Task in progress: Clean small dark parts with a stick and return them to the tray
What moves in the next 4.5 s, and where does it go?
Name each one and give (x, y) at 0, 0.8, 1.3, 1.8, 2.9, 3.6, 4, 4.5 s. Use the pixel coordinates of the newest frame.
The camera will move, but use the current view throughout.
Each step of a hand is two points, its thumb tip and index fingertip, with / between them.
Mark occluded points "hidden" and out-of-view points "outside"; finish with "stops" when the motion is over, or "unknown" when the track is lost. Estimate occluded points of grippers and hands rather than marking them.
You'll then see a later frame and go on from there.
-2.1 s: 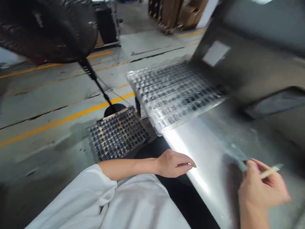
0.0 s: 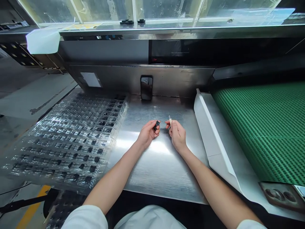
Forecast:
pale stick tool with metal tip: (171, 123) (166, 127) (164, 129) (163, 129) (167, 129) (170, 126) (165, 131) (166, 130)
left hand: (157, 121)/(159, 122) (157, 122)/(157, 121) (157, 122)/(157, 121) (157, 121)/(157, 121) (162, 124)/(160, 124) (163, 124)/(161, 126) (156, 123)/(155, 125) (155, 121)/(154, 123)
right hand: (173, 121)/(166, 123) (164, 125)/(163, 127) (161, 127)/(163, 132) (161, 126)/(163, 132) (161, 127)/(163, 130) (167, 125)/(169, 131) (162, 130)/(160, 126) (163, 128)/(162, 127)

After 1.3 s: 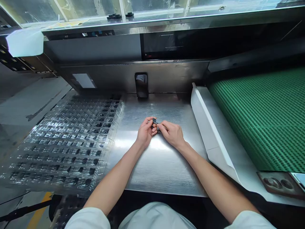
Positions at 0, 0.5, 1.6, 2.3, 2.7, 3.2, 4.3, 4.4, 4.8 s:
left hand: (154, 119)/(154, 119) (154, 118)/(154, 118) (159, 122)/(157, 122) (160, 121)/(158, 124) (154, 120)/(152, 122) (152, 119)/(152, 121) (161, 124)/(159, 123) (161, 124)/(160, 122) (156, 120)/(157, 119)
right hand: (159, 124)/(161, 130) (159, 124)/(161, 130) (159, 124)/(161, 127) (164, 122)/(166, 128) (160, 127)/(157, 123) (160, 126)/(159, 125) (162, 123)/(161, 121) (161, 123)/(161, 121) (162, 122)/(161, 125)

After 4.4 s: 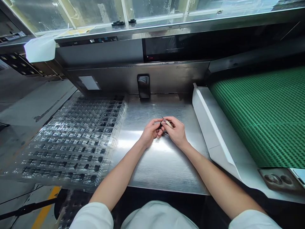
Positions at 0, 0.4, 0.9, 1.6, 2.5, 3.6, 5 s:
small black plastic part: (160, 126) (157, 122) (157, 121) (156, 121) (156, 120) (153, 124) (96, 134)
left hand: (162, 123)/(162, 121) (158, 119)/(159, 119) (157, 119)/(158, 118) (156, 120)/(158, 118) (156, 120)/(158, 118) (157, 118)/(157, 121) (98, 135)/(100, 134)
right hand: (163, 122)/(163, 120) (164, 121)/(163, 125) (161, 123)/(161, 128) (161, 123)/(163, 129) (161, 123)/(164, 130) (163, 121)/(164, 125) (160, 123)/(164, 125)

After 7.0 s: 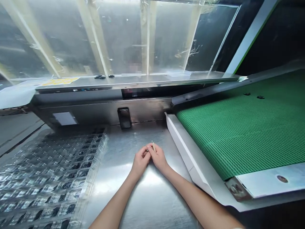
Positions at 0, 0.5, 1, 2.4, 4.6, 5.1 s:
pale stick tool with metal tip: (154, 147) (153, 147) (152, 146) (151, 146) (149, 143) (147, 143)

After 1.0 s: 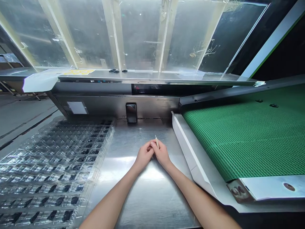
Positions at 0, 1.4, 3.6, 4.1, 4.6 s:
pale stick tool with metal tip: (157, 142) (156, 142) (154, 139) (152, 139) (152, 139)

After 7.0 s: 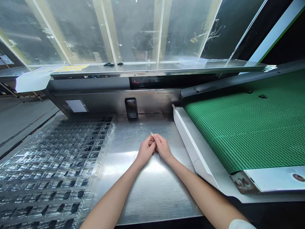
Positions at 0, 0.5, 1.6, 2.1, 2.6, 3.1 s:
pale stick tool with metal tip: (152, 135) (153, 135) (153, 135) (152, 136) (151, 137) (161, 164)
right hand: (154, 135)/(150, 139) (154, 135)/(150, 139) (154, 135)/(150, 139) (154, 135)/(150, 140) (154, 135)/(150, 139) (160, 163)/(156, 165)

